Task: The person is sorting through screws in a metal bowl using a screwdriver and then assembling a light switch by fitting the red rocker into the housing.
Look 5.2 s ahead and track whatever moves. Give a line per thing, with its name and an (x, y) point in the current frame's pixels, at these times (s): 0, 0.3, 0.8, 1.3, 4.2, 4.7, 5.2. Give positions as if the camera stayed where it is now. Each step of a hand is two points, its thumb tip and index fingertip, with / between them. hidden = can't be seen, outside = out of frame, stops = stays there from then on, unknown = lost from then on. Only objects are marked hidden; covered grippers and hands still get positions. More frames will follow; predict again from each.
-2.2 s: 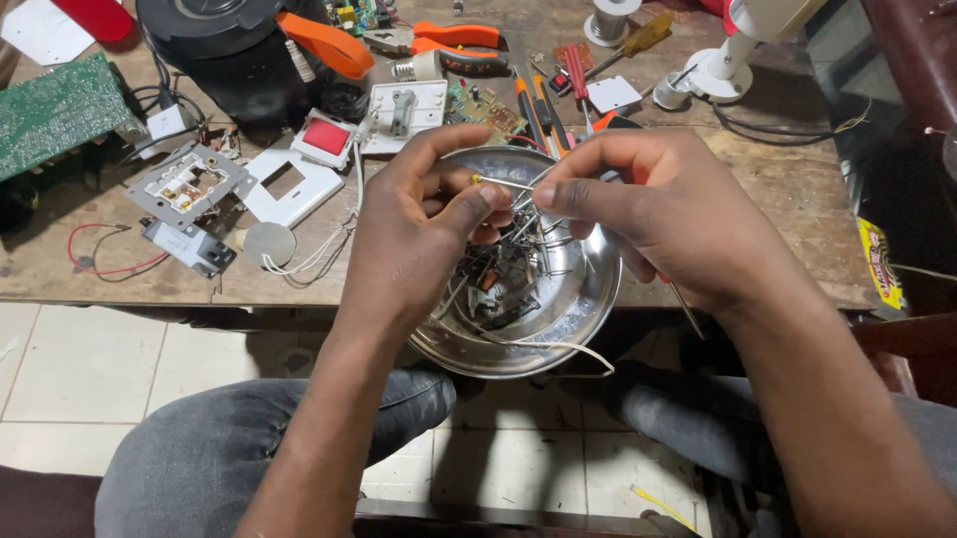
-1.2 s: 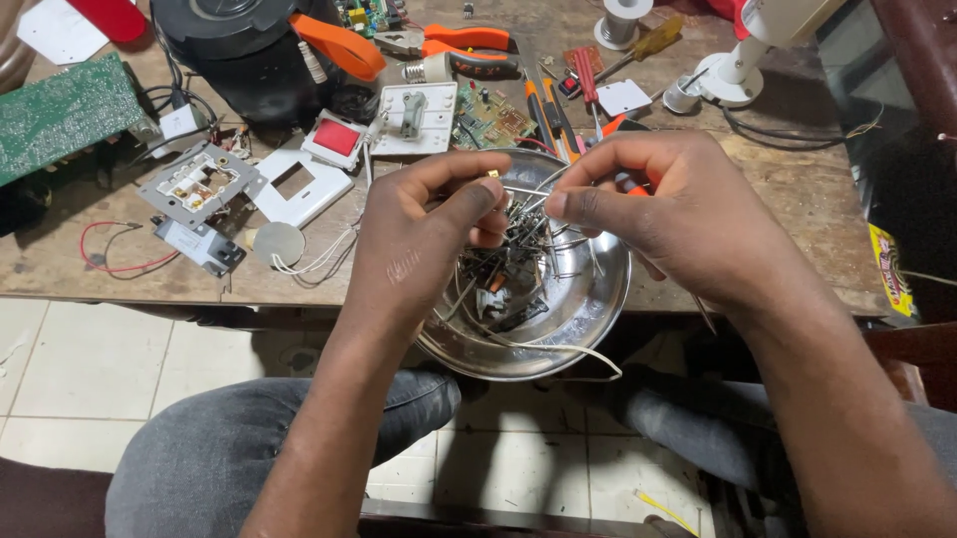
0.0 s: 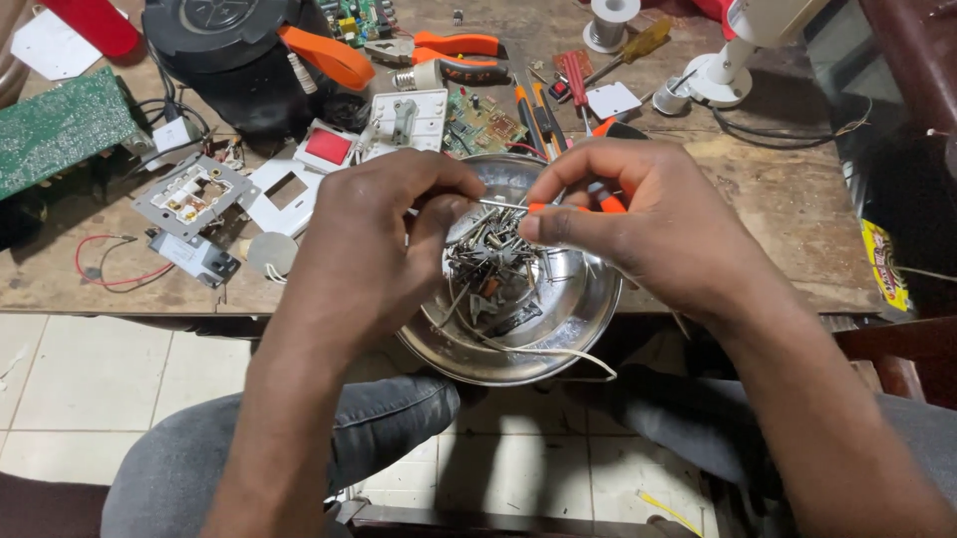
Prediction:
orange and grey precision screwdriver: (556, 211) (559, 210) (562, 223) (566, 226) (518, 261) (518, 261) (523, 251)
orange and grey precision screwdriver: (625, 221) (619, 217) (618, 218) (651, 263) hidden (913, 121) (810, 150)
left hand: (459, 204)/(481, 194) (466, 198)/(487, 192) (479, 222)/(497, 214) (490, 219)/(506, 200) (483, 280)/(461, 220) (478, 281)/(471, 221) (451, 266)/(458, 213)
right hand: (519, 231)/(532, 212) (520, 219)/(534, 210) (534, 247)/(539, 233) (531, 236)/(544, 238) unknown

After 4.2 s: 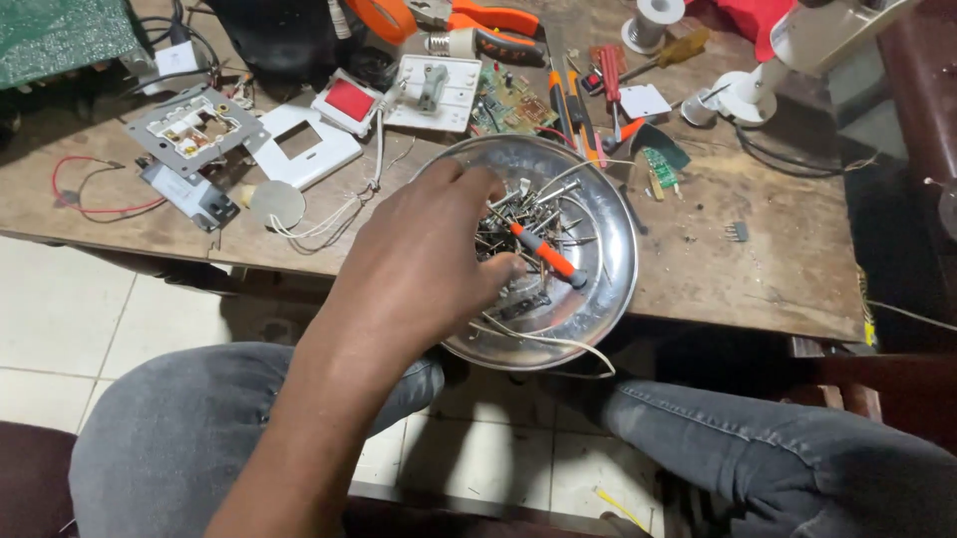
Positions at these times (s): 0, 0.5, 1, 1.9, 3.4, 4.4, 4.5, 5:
orange and grey precision screwdriver: (538, 248) (538, 248) (551, 237) (634, 190) (570, 252) stops
orange and grey precision screwdriver: hidden outside (879, 172) (729, 193) hidden hidden hidden (613, 217)
small orange cylindrical component: (513, 270) (513, 270) (513, 270) (513, 270) hidden (542, 235) (542, 234) (549, 207)
left hand: (510, 262)/(491, 197) (503, 263)/(501, 199) (476, 243)/(487, 190) (469, 236)/(472, 195) (459, 247)/(459, 219) (437, 235)/(463, 227) (426, 223)/(458, 213) (504, 209)/(516, 198)

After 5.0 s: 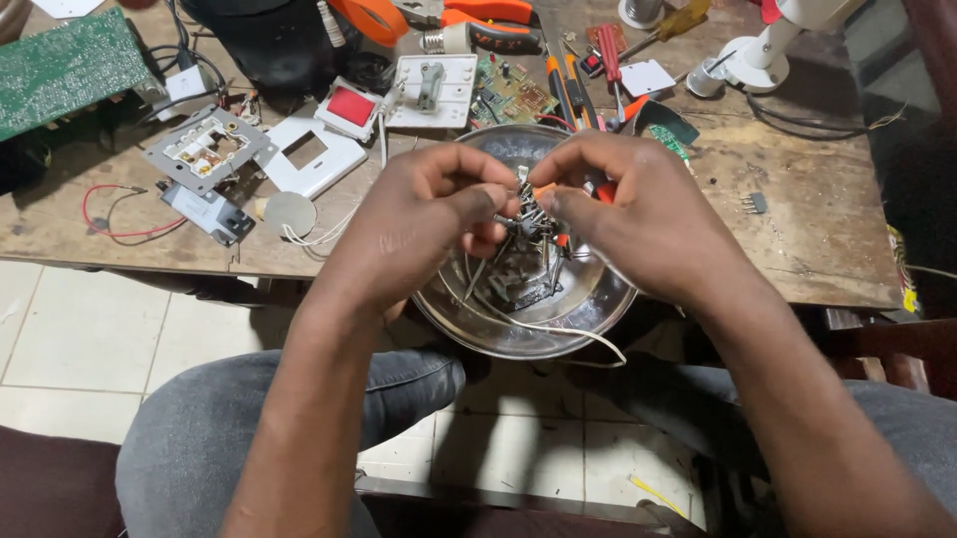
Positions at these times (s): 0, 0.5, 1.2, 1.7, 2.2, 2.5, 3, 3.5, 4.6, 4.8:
orange and grey precision screwdriver: (609, 196) (642, 255) (647, 252) (653, 238) (652, 264) (660, 263) (624, 201) hidden (582, 225) (566, 235)
left hand: (498, 196)/(509, 185) (502, 187)/(515, 173) (509, 191)/(526, 186) (512, 196)/(546, 197) (514, 187)/(546, 170) (519, 187)/(535, 174) (469, 204)/(473, 219) (463, 221)/(472, 205) (509, 213)/(502, 205) (498, 207)/(492, 215)
right hand: (542, 198)/(538, 191) (579, 186)/(550, 167) (563, 181)/(553, 165) (560, 192)/(560, 169) (550, 154)/(574, 206) (551, 152)/(588, 208) (569, 216)/(557, 210) (549, 204)/(540, 225) (527, 240)/(511, 226) (531, 250)/(512, 238)

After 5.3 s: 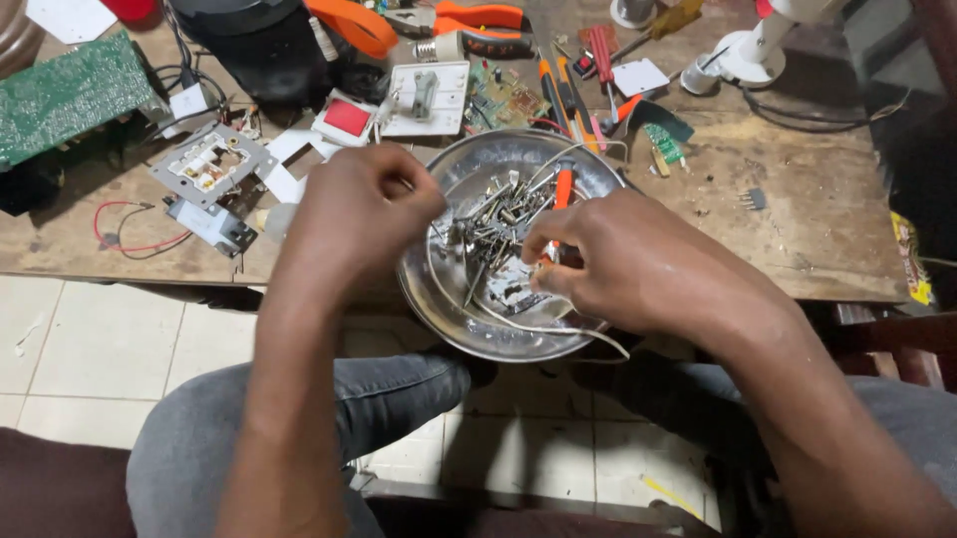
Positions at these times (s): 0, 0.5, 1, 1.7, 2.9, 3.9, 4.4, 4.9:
orange and grey precision screwdriver: (553, 251) hidden hidden hidden (568, 192) (586, 208) (565, 216) (565, 227)
grey and white light switch mechanism: (209, 164) (209, 164) (209, 164) (209, 164) (209, 164) (220, 154) (169, 123) (412, 132)
left hand: (428, 197)/(439, 209) (473, 231)/(469, 219) (426, 212)/(452, 211) (444, 220)/(469, 226) (465, 254)/(484, 212) (234, 203)/(233, 200) (126, 121)/(131, 129) (347, 126)/(357, 133)
right hand: (536, 282)/(532, 266) (540, 243)/(532, 205) (544, 249)/(533, 213) (516, 240)/(520, 174) (556, 216)/(555, 197) (576, 216)/(541, 183) (561, 173)/(560, 153) (507, 146)/(494, 145)

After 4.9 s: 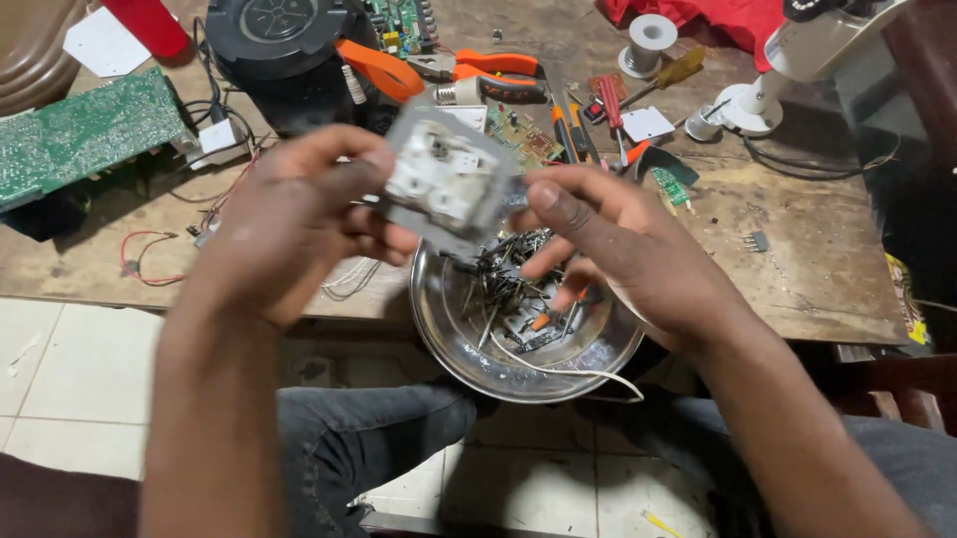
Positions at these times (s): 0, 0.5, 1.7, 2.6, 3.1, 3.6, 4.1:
grey and white light switch mechanism: (446, 178) (533, 210) (535, 215) (571, 200) (575, 187) (546, 214) (550, 210)
left hand: (382, 169)/(391, 176) (516, 194)/(493, 215) (512, 176)/(534, 194) (561, 223)/(556, 196) (562, 209)/(558, 182) (503, 134)/(548, 177) (507, 133)/(551, 174)
right hand: (537, 196)/(516, 188) (550, 224)/(555, 226) (552, 237)/(552, 199) (571, 248)/(581, 187) (565, 230)/(585, 177) (528, 259)/(558, 219) (534, 252)/(555, 182)

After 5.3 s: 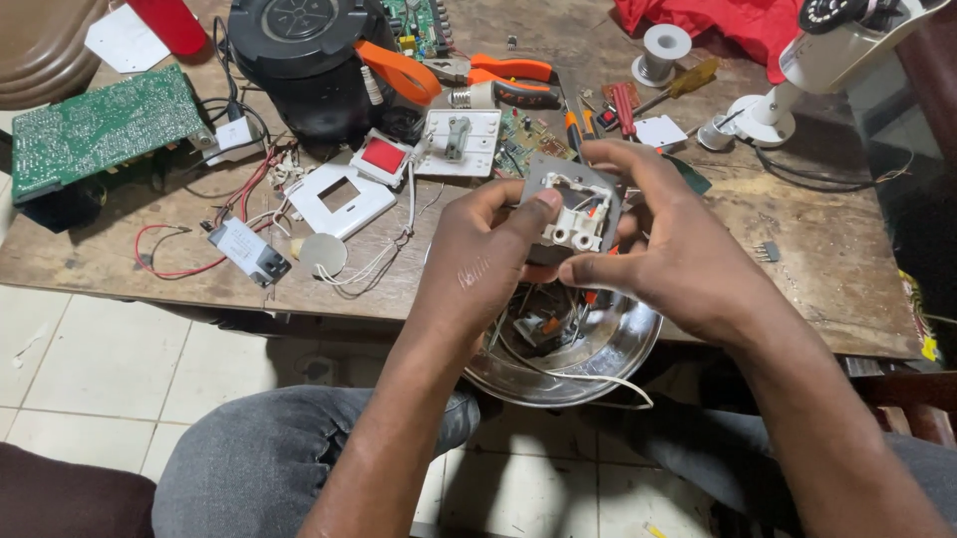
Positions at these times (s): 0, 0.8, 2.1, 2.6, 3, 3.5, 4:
grey and white light switch mechanism: (573, 211) (578, 214) (571, 212) (578, 199) (563, 225) (554, 239) (571, 235)
left hand: (552, 192)/(568, 207) (537, 200)/(547, 213) (542, 208)/(537, 198) (517, 157)/(502, 209) (560, 205)/(558, 206) (550, 217)/(552, 213) (543, 224)/(554, 205)
right hand: (568, 277)/(578, 150) (546, 284)/(558, 178) (556, 273)/(560, 165) (589, 206)/(566, 208) (572, 242)/(554, 231) (555, 255)/(540, 224) (579, 215)/(572, 213)

